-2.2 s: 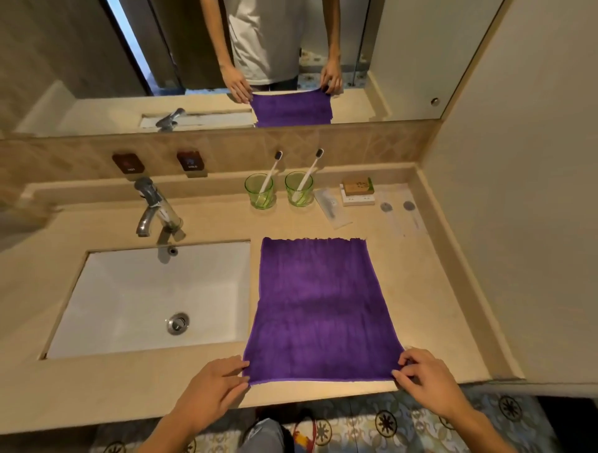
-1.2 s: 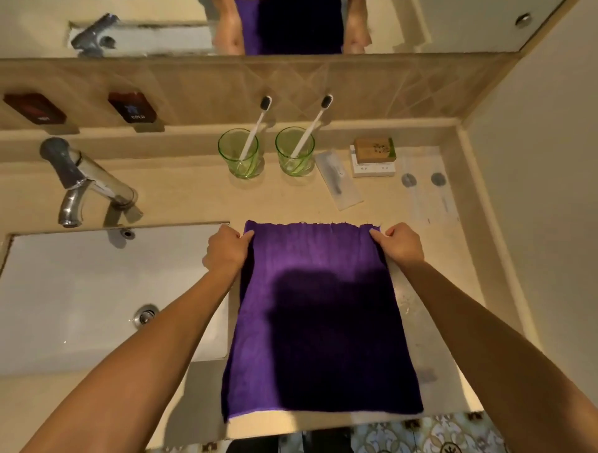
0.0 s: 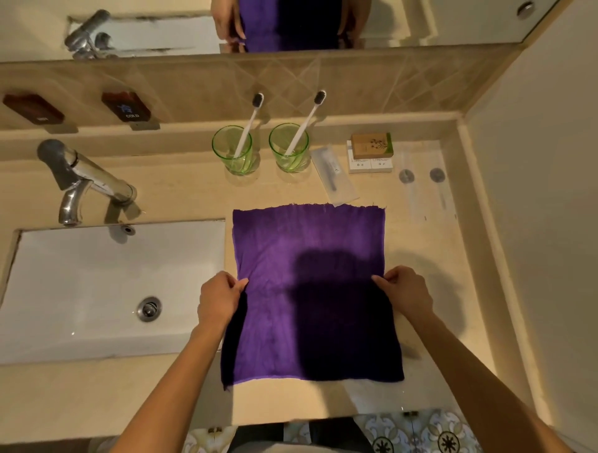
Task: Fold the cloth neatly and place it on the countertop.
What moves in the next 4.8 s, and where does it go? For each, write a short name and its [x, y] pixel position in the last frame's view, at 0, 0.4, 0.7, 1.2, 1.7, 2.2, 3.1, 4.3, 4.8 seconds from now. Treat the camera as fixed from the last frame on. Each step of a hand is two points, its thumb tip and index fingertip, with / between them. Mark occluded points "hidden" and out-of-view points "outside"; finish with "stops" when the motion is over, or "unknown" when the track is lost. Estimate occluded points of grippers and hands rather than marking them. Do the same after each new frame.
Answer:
purple cloth: [312, 291] [311, 292] [311, 292] [311, 292] [311, 279] [309, 309] [312, 320] [313, 321] [313, 316]
left hand: [246, 278]/[237, 290] [239, 277]/[236, 275] [233, 284]/[228, 285] [247, 223]/[240, 214] [236, 196]/[224, 194] [214, 269]/[213, 265] [223, 368]/[220, 359] [245, 282]/[237, 274] [237, 273]/[230, 276]
right hand: [374, 275]/[383, 283] [383, 272]/[390, 279] [389, 275]/[400, 280] [366, 216]/[378, 211] [390, 195]/[396, 196] [405, 268]/[408, 262] [405, 354]/[405, 351] [384, 285]/[393, 283] [391, 275]/[399, 282]

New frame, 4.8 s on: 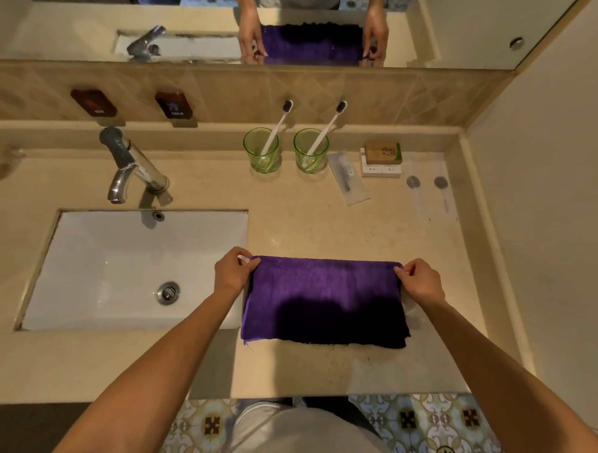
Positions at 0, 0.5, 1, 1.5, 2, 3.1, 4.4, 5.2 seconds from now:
purple cloth: [326, 301] [320, 306] [317, 305] [317, 304] [304, 302] [335, 295] [336, 303] [339, 307]
left hand: [258, 258]/[251, 260] [254, 321]/[235, 332] [244, 329]/[240, 337] [232, 334]/[231, 345] [227, 324]/[232, 323] [367, 335]/[371, 325] [306, 285]/[294, 292] [325, 297]/[326, 281]
right hand: [398, 268]/[406, 274] [282, 264]/[283, 258] [255, 267]/[259, 257] [252, 258]/[251, 256] [226, 244]/[247, 245] [367, 262]/[365, 252] [363, 286]/[375, 308] [358, 285]/[358, 279]

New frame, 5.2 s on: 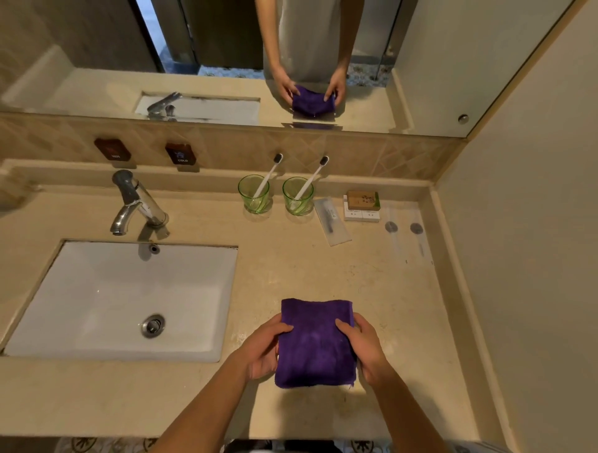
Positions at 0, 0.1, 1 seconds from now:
purple cloth: [316, 342] [315, 342] [264, 247]
left hand: [301, 330]/[304, 316] [297, 328]/[302, 315] [245, 229]/[252, 221]
right hand: [335, 321]/[336, 315] [335, 322]/[336, 314] [291, 228]/[290, 222]

